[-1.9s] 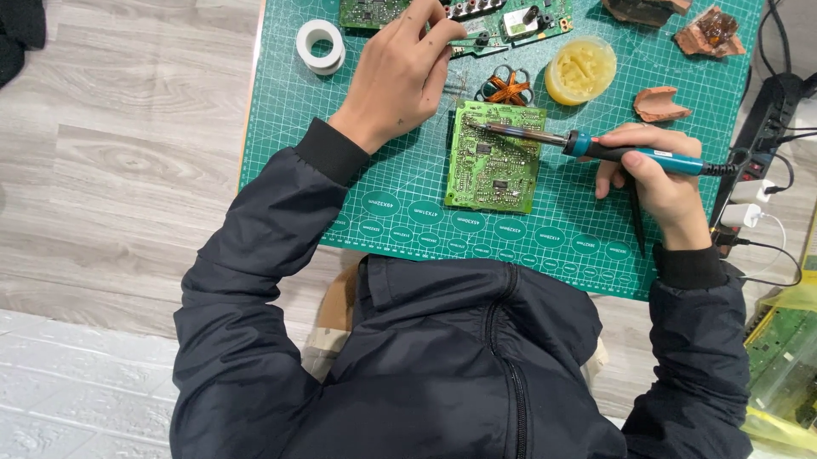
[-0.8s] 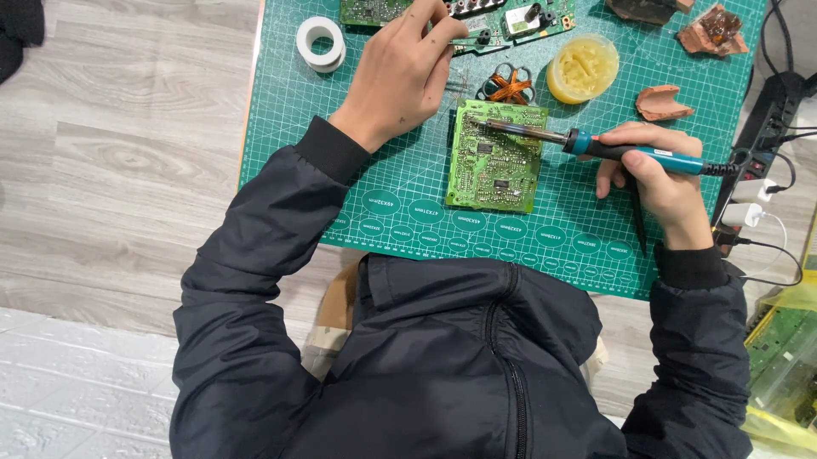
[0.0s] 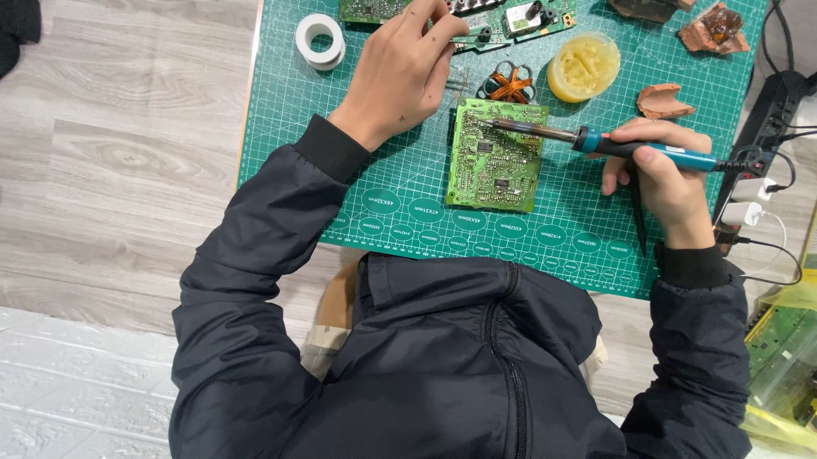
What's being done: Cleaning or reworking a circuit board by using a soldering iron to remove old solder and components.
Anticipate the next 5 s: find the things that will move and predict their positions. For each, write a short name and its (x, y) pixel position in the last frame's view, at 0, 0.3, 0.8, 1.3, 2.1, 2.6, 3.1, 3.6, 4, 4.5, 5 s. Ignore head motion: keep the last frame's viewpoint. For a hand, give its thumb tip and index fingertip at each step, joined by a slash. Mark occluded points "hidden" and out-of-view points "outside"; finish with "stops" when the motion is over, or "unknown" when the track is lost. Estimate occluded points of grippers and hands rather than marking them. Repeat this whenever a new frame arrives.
teal and black soldering iron: (601, 143) (602, 142) (624, 135) (742, 62) (718, 66) (726, 80) (730, 67) (730, 68) (738, 75) (739, 76) (616, 156)
dark metal tweezers: (462, 38) (463, 39) (464, 39) (464, 41) (463, 45) (463, 46) (463, 48) (462, 47) (461, 48) (462, 46) (445, 17)
left hand: (443, 42)/(457, 31) (444, 41)/(459, 30) (445, 42)/(460, 31) (450, 44)/(462, 33) (448, 47)/(462, 37) (449, 48)/(463, 38) (448, 48)/(462, 39) (447, 48)/(461, 39) (447, 48)/(461, 39) (446, 48)/(460, 38) (429, 26)/(442, 6)
right hand: (635, 153)/(618, 138) (640, 154)/(617, 138) (675, 132)/(648, 124) (780, 111)/(772, 57) (748, 103)/(740, 61) (768, 120)/(751, 75) (777, 114)/(762, 69) (772, 111)/(764, 68) (789, 118)/(774, 76) (769, 120)/(768, 85) (667, 140)/(632, 140)

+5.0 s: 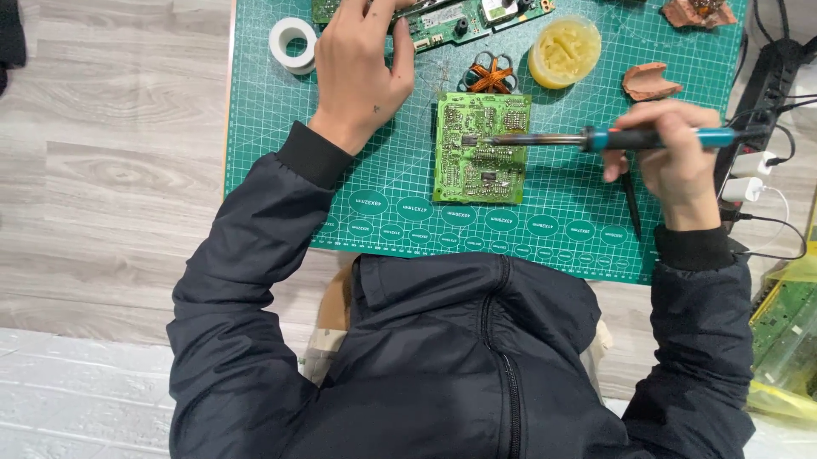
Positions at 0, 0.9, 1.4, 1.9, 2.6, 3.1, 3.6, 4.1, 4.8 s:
teal and black soldering iron: (605, 139) (579, 143) (580, 145) (581, 145) (595, 139) (607, 133) (585, 143) (584, 143) (592, 139)
dark metal tweezers: (415, 9) (425, 14) (425, 14) (425, 14) (426, 13) (427, 12) (439, 88) (434, 122) (434, 122)
left hand: (399, 20)/outside (406, 27)/(417, 4) (408, 27)/(419, 3) (408, 26)/(419, 5) (409, 26)/(420, 6) (410, 27)/(421, 7) (429, 82)/(429, 82) (421, 111)/(418, 112) (419, 112)/(415, 111)
right hand: (657, 119)/(621, 120) (621, 131)/(593, 133) (622, 130)/(594, 133) (623, 129)/(594, 133) (647, 122)/(613, 125) (663, 112)/(623, 119) (633, 123)/(599, 128) (632, 123)/(600, 128) (640, 121)/(605, 124)

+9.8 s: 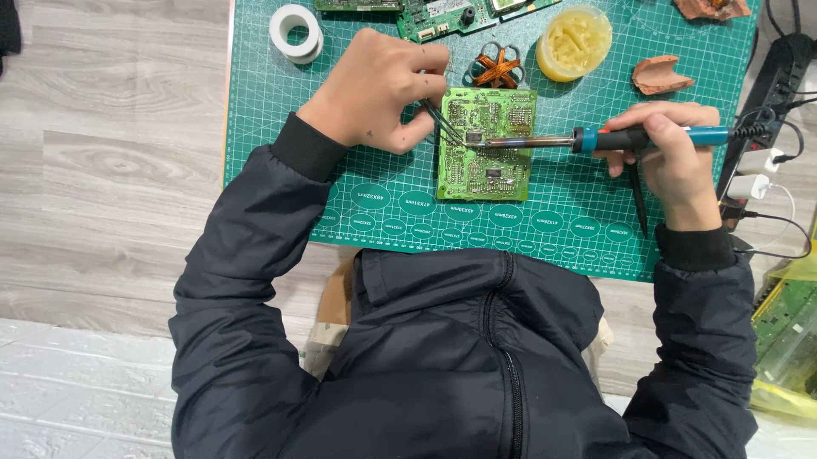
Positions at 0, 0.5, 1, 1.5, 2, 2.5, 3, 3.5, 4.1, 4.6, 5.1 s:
teal and black soldering iron: (597, 139) (602, 142) (599, 138) (598, 141) (599, 141) (712, 91) (726, 39) (725, 31) (729, 43) (726, 37) (721, 37)
dark metal tweezers: (439, 117) (439, 117) (440, 117) (441, 118) (440, 119) (440, 79) (441, 63) stops
left hand: (423, 106)/(417, 103) (424, 106)/(418, 102) (423, 107)/(417, 103) (426, 107)/(419, 106) (424, 105)/(417, 107) (424, 73)/(421, 72) (421, 57)/(418, 58) stops
right hand: (647, 121)/(613, 124) (654, 119)/(619, 123) (649, 120)/(617, 123) (648, 121)/(614, 125) (650, 121)/(616, 124) (792, 97)/(738, 92) (785, 80)/(750, 36) (777, 70)/(748, 28) (777, 75)/(753, 43) (760, 70)/(745, 39) (753, 67)/(739, 37)

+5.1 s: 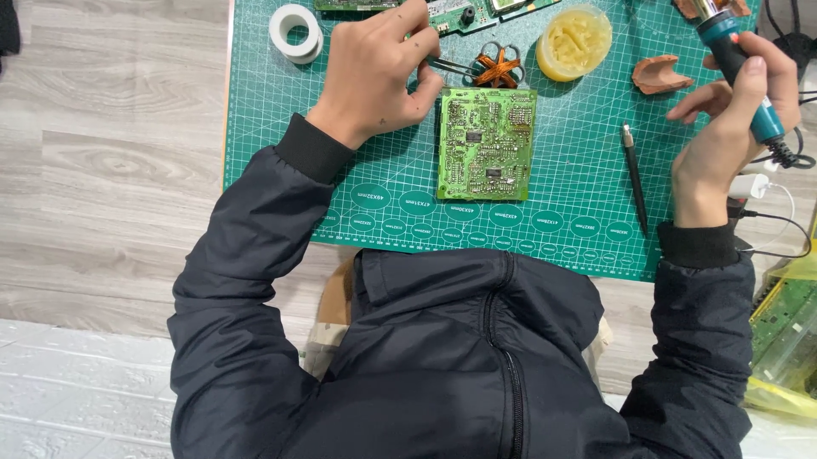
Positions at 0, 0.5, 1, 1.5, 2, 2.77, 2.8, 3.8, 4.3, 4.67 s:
teal and black soldering iron: (723, 36) (734, 39) (743, 47) (754, 45) (756, 42) (737, 38) (736, 39) (732, 21) (730, 14) (727, 11)
right hand: (754, 66)/(740, 36) (746, 71)/(763, 40) (774, 74)/(770, 52) (782, 78)/(789, 42) (782, 77)/(791, 37) (735, 83)/(746, 51) (733, 83)/(742, 52) (766, 68)/(770, 20) (783, 66)/(771, 13) (771, 61)/(767, 11)

